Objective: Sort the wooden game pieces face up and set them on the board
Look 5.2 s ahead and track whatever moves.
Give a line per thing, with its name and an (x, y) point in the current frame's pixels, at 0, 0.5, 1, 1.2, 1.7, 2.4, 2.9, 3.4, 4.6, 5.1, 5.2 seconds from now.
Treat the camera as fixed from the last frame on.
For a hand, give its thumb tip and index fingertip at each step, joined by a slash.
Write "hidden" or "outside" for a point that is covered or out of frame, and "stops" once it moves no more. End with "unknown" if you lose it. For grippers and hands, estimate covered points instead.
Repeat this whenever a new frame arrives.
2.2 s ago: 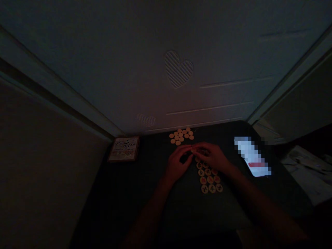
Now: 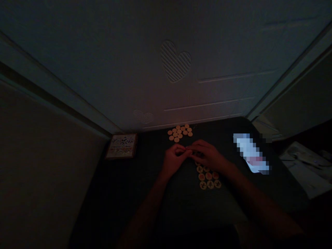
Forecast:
round wooden piece with red character: (176, 140) (176, 140) (176, 140) (176, 140) (176, 140) (176, 140) (176, 140) (176, 140) (188, 147) (191, 149) (191, 149)
left hand: (191, 152)/(186, 151) (187, 148)/(187, 148) (189, 150)/(188, 145) (189, 150)/(189, 146) (189, 152)/(190, 151) (188, 155)/(189, 151) (189, 154)/(190, 151) (182, 148)/(182, 141) (188, 148)/(187, 144) (189, 148)/(189, 146) (190, 149)/(189, 146)
right hand: (191, 157)/(186, 150) (193, 154)/(188, 146) (195, 151)/(190, 144) (204, 138)/(201, 136) (207, 133)/(205, 132) (207, 133)/(205, 132) (207, 133)/(205, 132) (207, 133)/(205, 133) (194, 152)/(190, 145) (191, 155)/(188, 148) (192, 156)/(188, 147)

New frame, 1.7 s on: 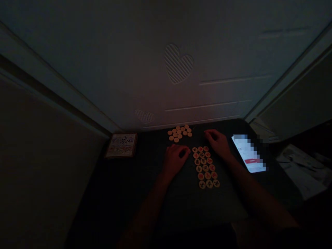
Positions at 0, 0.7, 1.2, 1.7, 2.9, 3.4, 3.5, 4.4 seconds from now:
round wooden piece with red character: (176, 140) (176, 140) (176, 140) (176, 140) (188, 147) stops
left hand: (189, 152)/(189, 151) (188, 155)/(189, 151) (189, 154)/(189, 151) (182, 148)/(182, 141) (188, 148)/(187, 144) (189, 148)/(188, 146) (189, 149)/(189, 146) (190, 150)/(186, 148)
right hand: (206, 134)/(205, 133) (206, 133)/(205, 133) (206, 134)/(204, 133) (206, 134)/(204, 133) (194, 152)/(190, 145) (191, 154)/(188, 148) (192, 155)/(188, 147) (194, 152)/(189, 146)

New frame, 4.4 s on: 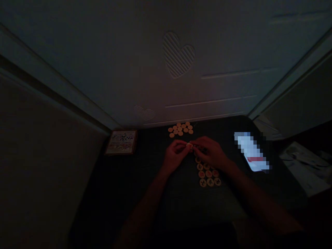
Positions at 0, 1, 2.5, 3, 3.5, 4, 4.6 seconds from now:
left hand: (191, 147)/(187, 145) (190, 146)/(189, 144) (189, 146)/(190, 143) (191, 148)/(190, 140) (191, 147)/(191, 140) (191, 147)/(190, 140) (192, 149)/(193, 146)
right hand: (195, 150)/(189, 144) (193, 152)/(190, 143) (194, 151)/(188, 140) (195, 150)/(189, 138) (197, 148)/(189, 138) (196, 149)/(189, 138) (199, 142)/(194, 138)

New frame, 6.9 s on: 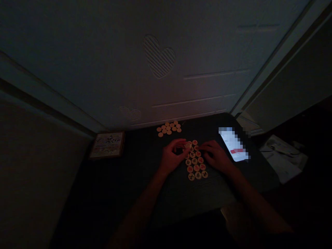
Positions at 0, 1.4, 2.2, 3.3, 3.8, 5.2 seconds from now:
round wooden piece with red character: (188, 145) (174, 140) (177, 151) stops
round wooden piece with red character: (161, 134) (161, 134) (161, 134) (161, 134) (161, 134) (166, 141)
left hand: (189, 150)/(185, 140) (174, 144)/(174, 140) (179, 153)/(178, 151) (176, 159)/(181, 155) (176, 157)/(181, 153) (168, 145)/(167, 141)

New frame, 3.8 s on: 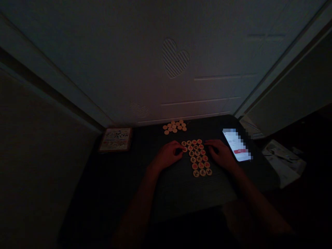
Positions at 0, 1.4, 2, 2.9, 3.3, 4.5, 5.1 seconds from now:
round wooden piece with red character: (167, 132) (172, 138) (181, 138) (192, 135) (192, 136) (186, 144) (185, 143)
left hand: (181, 154)/(186, 150) (174, 142)/(173, 139) (181, 140)/(180, 138) (184, 150)/(183, 148) (183, 147)/(182, 147) (186, 145)/(184, 146) (185, 144)/(184, 142)
right hand: (210, 148)/(204, 144) (211, 147)/(206, 143) (189, 142)/(184, 137) (194, 138)/(190, 133) (192, 141)/(189, 135) (187, 147)/(182, 143) (189, 145)/(184, 141)

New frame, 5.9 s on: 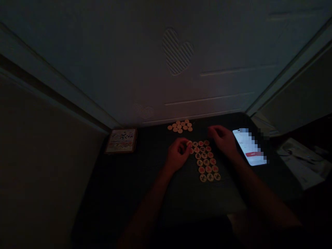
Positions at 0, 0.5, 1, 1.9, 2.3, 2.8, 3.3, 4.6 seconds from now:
round wooden piece with red character: (189, 144) (183, 140) (187, 159) (189, 160) (191, 158) stops
left hand: (190, 146)/(188, 142) (183, 139)/(182, 138) (189, 162)/(189, 159) (189, 165)/(190, 162) (188, 164)/(191, 160) (188, 163)/(192, 159) (189, 162)/(193, 158) (176, 142)/(178, 134)
right hand: (210, 130)/(208, 129) (206, 133)/(203, 133) stops

